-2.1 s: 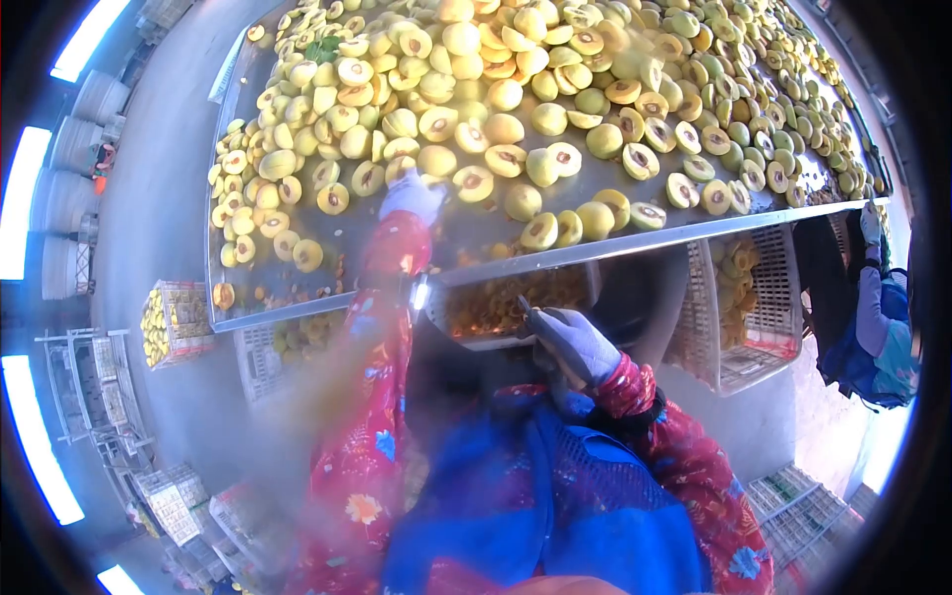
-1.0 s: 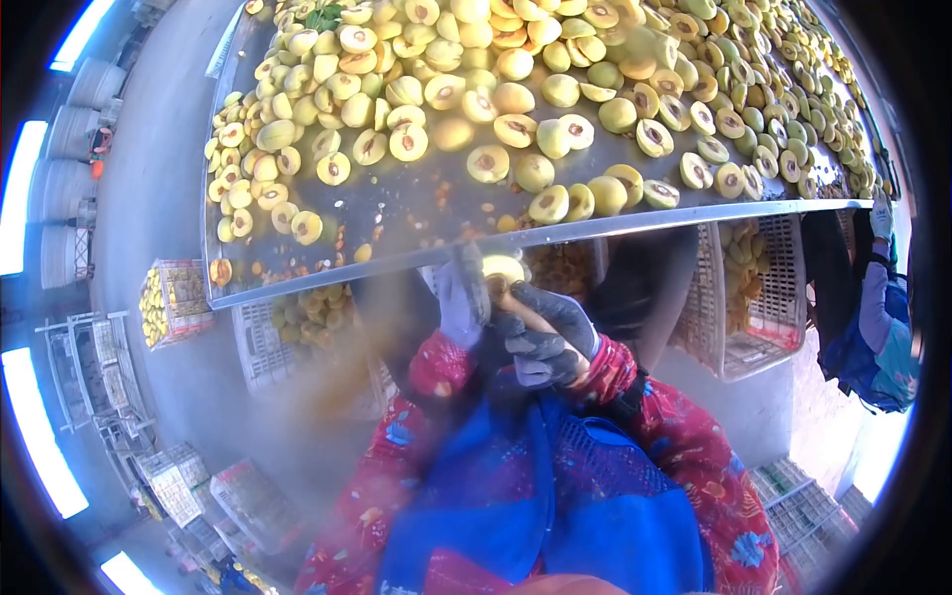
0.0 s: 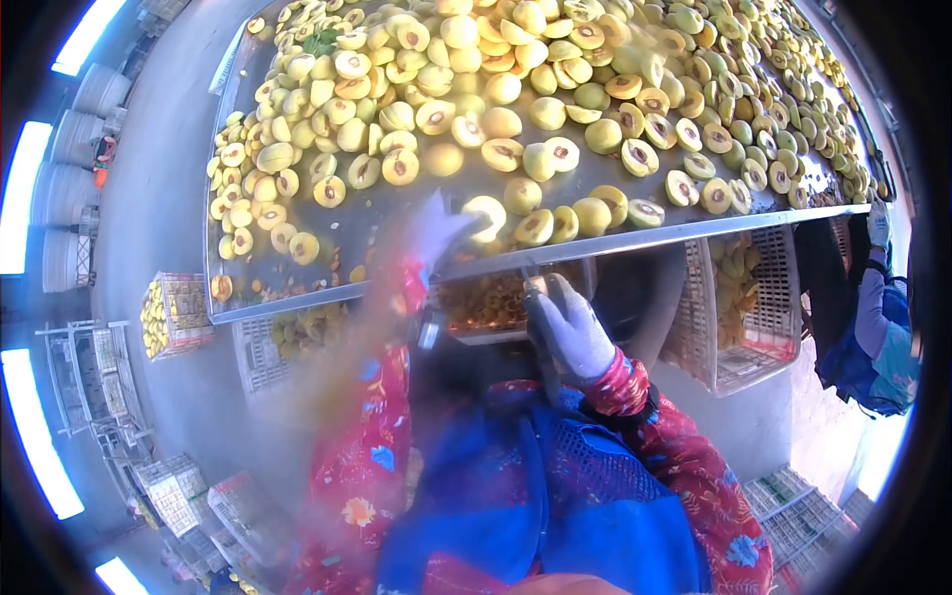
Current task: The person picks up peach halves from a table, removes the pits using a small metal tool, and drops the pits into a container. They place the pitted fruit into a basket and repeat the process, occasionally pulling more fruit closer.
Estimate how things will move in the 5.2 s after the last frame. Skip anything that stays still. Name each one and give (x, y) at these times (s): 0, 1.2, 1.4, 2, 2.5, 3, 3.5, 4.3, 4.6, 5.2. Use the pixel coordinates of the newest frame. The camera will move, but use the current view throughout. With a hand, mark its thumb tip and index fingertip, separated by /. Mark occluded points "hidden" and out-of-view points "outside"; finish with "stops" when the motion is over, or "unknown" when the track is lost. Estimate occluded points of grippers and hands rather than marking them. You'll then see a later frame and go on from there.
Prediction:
metal pitting tool with wooden handle: (537, 290) (508, 311) (511, 319) (524, 329) (525, 321) (484, 304) (488, 325) (496, 321) (490, 329) (492, 352)
yellow peach half: (482, 219) (491, 283) (497, 288) hidden hidden hidden hidden hidden hidden hidden
yellow peach half: (400, 167) (400, 167) (400, 167) (400, 167) (412, 176) (460, 283) (471, 290) (447, 309) (447, 322) (465, 315)
left hand: (485, 216)/(472, 200) (479, 275)/(478, 262) (490, 282)/(488, 267) (302, 319)/(285, 312) (418, 175)/(385, 151) (428, 265)/(455, 265) (449, 294)/(434, 268) (452, 309)/(445, 276) (440, 310)/(454, 300) (441, 295)/(461, 295)
right hand: (534, 296)/(531, 291) (503, 321)/(505, 329) (516, 311)/(507, 340) (518, 311)/(498, 332) (529, 313)/(519, 339) (482, 318)/(497, 310) (476, 324)/(479, 336) (496, 335)/(503, 326) (481, 347)/(493, 334) (474, 348)/(479, 354)

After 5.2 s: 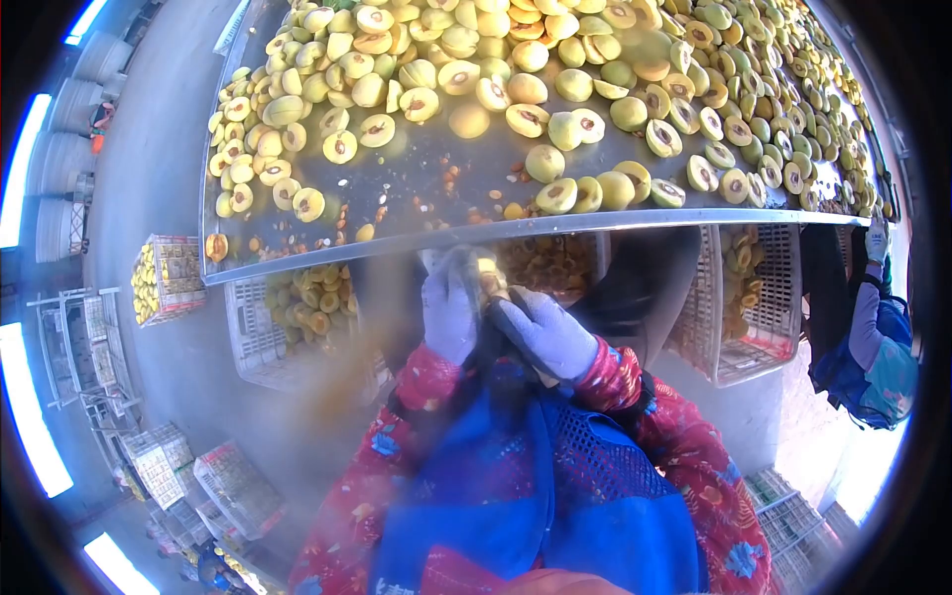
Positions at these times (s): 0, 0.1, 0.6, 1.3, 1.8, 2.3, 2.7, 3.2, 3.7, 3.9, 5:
metal pitting tool with wooden handle: (513, 320) (517, 322) (551, 301) (528, 286) (505, 283) (524, 328) (535, 319) (560, 301) (535, 296) (564, 300) (516, 297)
yellow peach half: (488, 278) (496, 276) (416, 280) hidden hidden hidden hidden hidden hidden hidden hidden
yellow peach half: (339, 146) (339, 146) (339, 146) (404, 182) (476, 256) (486, 261) (505, 270) (456, 261) hidden hidden hidden
yellow peach half: (376, 129) (376, 129) (376, 129) (376, 129) (376, 129) (376, 129) (376, 129) (376, 129) (397, 133) (430, 149) (512, 262)
left hand: (462, 256)/(481, 258) (473, 257)/(488, 258) (410, 268)/(391, 251) (397, 178)/(394, 162) (464, 253)/(467, 232) (472, 268)/(466, 239) (492, 266)/(501, 253) (453, 251)/(451, 241) (391, 135)/(360, 129) (433, 147)/(405, 130) (474, 258)/(491, 251)
right hand: (496, 313)/(499, 321) (500, 326)/(498, 330) (559, 270)/(531, 294) (522, 269)/(509, 293) (500, 296)/(511, 294) (501, 307)/(490, 308) (530, 285)/(514, 301) (559, 263)/(531, 289) (536, 288)/(520, 305) (562, 269)/(536, 289) (509, 311)/(513, 309)

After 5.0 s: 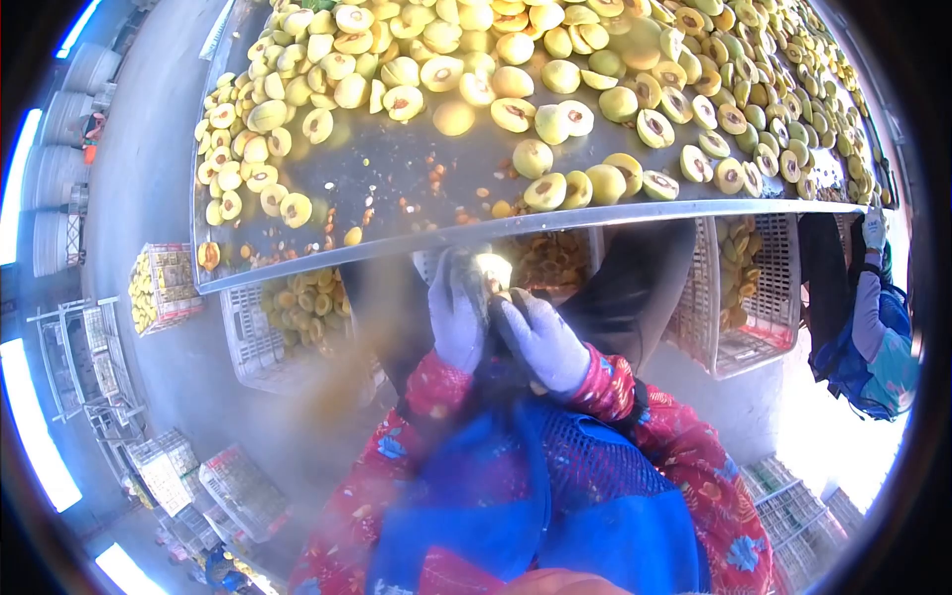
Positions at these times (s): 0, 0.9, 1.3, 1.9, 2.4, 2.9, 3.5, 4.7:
metal pitting tool with wooden handle: (504, 299) (512, 298) (512, 300) (513, 302) (526, 308) (533, 312) (541, 308) (480, 284)
yellow peach half: (492, 271) (504, 272) (486, 271) (509, 268) (521, 273) (514, 268) (416, 292) hidden
yellow peach half: (295, 210) (295, 210) (295, 210) (295, 210) (295, 210) (295, 210) (295, 210) (456, 268)
left hand: (459, 261)/(477, 253) (481, 258)/(485, 247) (492, 271)/(491, 248) (492, 278)/(487, 242) (502, 266)/(505, 250) (487, 262)/(499, 253) (401, 279)/(391, 262) (442, 274)/(443, 243)
right hand: (497, 315)/(502, 312) (505, 297)/(510, 316) (508, 316)/(517, 307) (505, 321)/(511, 313) (545, 305)/(515, 321) (534, 293)/(528, 312) (546, 279)/(525, 300) (483, 307)/(501, 294)

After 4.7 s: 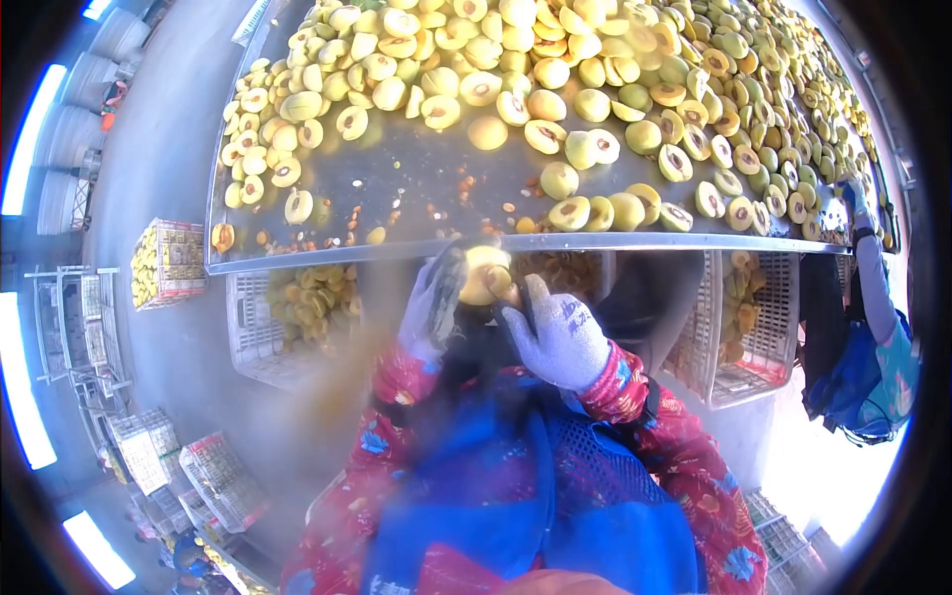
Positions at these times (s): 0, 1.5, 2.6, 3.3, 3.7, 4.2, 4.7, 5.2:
metal pitting tool with wooden handle: (507, 292) (544, 295) (568, 268) (543, 288) (527, 305) (540, 343) (574, 322) (611, 321)
yellow peach half: (483, 275) (367, 294) hidden hidden hidden hidden hidden hidden
orange-yellow peach half: (486, 132) (486, 132) (493, 219) (496, 275) (503, 287) (516, 288) (415, 280) hidden
left hand: (469, 279)/(473, 250) (377, 291)/(360, 283) (453, 199)/(479, 198) (481, 253)/(493, 246) (509, 280)/(506, 257) (500, 273)/(515, 271) (417, 275)/(390, 253) (595, 214)/(569, 188)
right hand: (508, 313)/(527, 303) (538, 299)/(541, 300) (569, 266)/(553, 286) (548, 297)/(536, 316) (525, 326)/(540, 297) (522, 332)/(516, 354) (574, 293)/(556, 321) (621, 292)/(595, 313)

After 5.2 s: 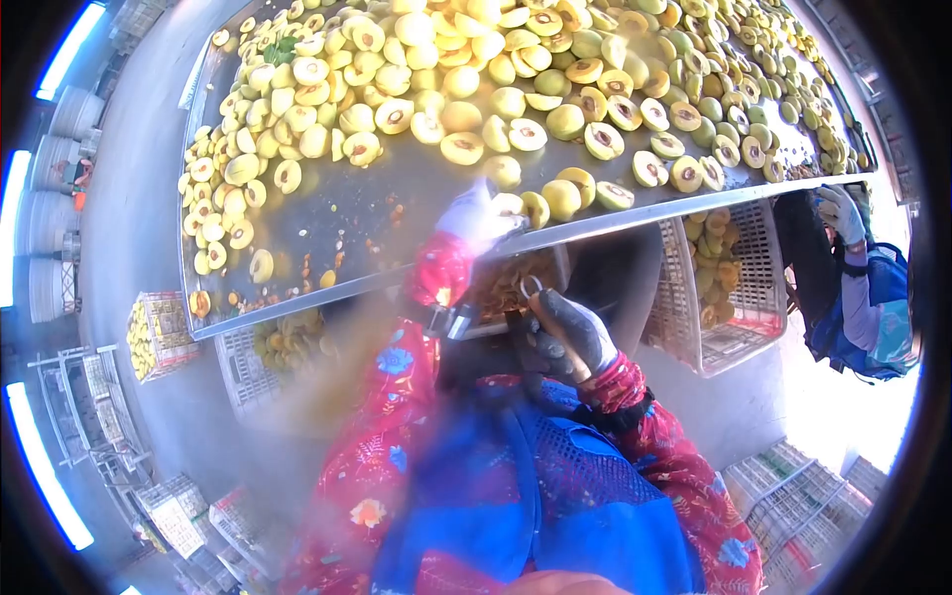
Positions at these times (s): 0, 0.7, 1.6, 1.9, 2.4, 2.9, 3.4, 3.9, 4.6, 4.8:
metal pitting tool with wooden handle: (549, 321) (489, 305) (517, 324) (529, 327) (526, 314) (469, 311) (485, 353) (511, 328) (461, 280) (446, 288)
yellow-green peach half: (506, 210) (472, 284) hidden hidden hidden hidden hidden hidden hidden hidden
yellow peach half: (463, 147) (463, 147) (463, 147) (470, 147) (424, 229) (448, 297) (453, 299) hidden hidden hidden
yellow peach half: (360, 147) (360, 147) (360, 147) (360, 147) (360, 147) (360, 147) (360, 147) (360, 147) (378, 212) (417, 262)
left hand: (521, 216)/(493, 195) (458, 283)/(456, 258) (326, 289)/(299, 271) (482, 143)/(443, 130) (419, 231)/(415, 208) (418, 279)/(438, 269) (425, 288)/(447, 274) (300, 315)/(271, 306) (377, 202)/(383, 190) (395, 263)/(405, 245)
right hand: (553, 291)/(531, 316) (482, 324)/(494, 316) (512, 297)/(487, 302) (518, 295)/(497, 313) (519, 287)/(496, 303) (463, 329)/(478, 308) (476, 317)/(455, 340) (508, 292)/(489, 323) (464, 300)/(466, 308) (445, 308)/(454, 286)

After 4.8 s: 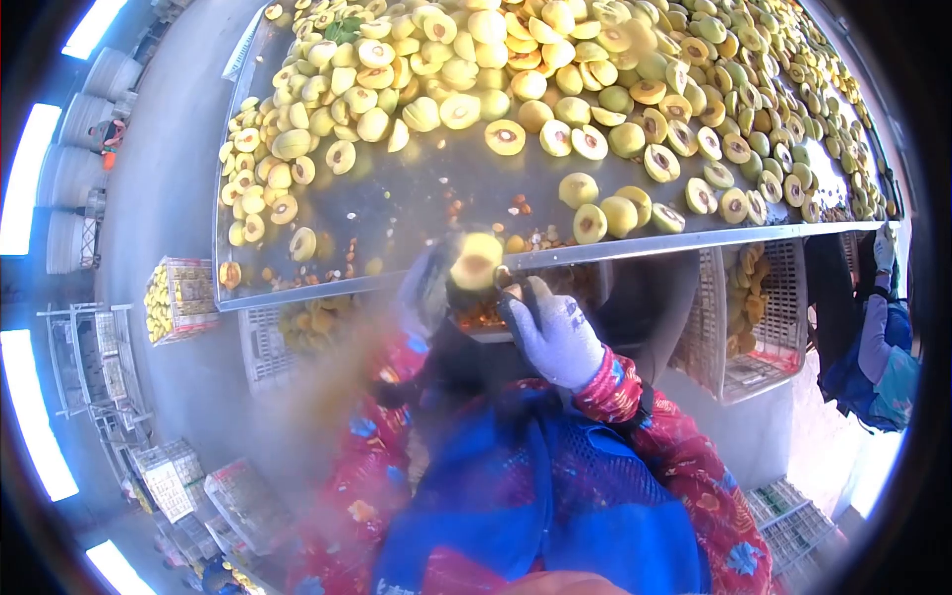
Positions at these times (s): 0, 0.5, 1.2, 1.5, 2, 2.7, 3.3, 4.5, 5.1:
metal pitting tool with wooden handle: (510, 290) (514, 317) (541, 353) (542, 353) (530, 336) (516, 326) (523, 321) (569, 275) (543, 305)
yellow peach half: (476, 260) (498, 289) (514, 297) (519, 303) (520, 311) (505, 305) hidden hidden hidden
yellow peach half: (504, 137) (504, 137) (504, 137) (504, 137) (504, 137) (504, 137) (504, 137) (530, 206) (533, 279)
left hand: (456, 258)/(466, 241) (478, 282)/(479, 264) (498, 294)/(505, 282) (508, 298)/(518, 292) (507, 293)/(519, 293) (494, 294)/(500, 293) (485, 325)/(488, 296) (534, 200)/(526, 192) (507, 263)/(517, 253)
right hand: (508, 309)/(518, 290) (503, 326)/(517, 323) (525, 351)/(511, 343) (531, 328)/(513, 346) (512, 346)/(511, 358) (513, 350)/(526, 331) (519, 342)/(522, 330) (565, 299)/(577, 271) (531, 328)/(543, 316)

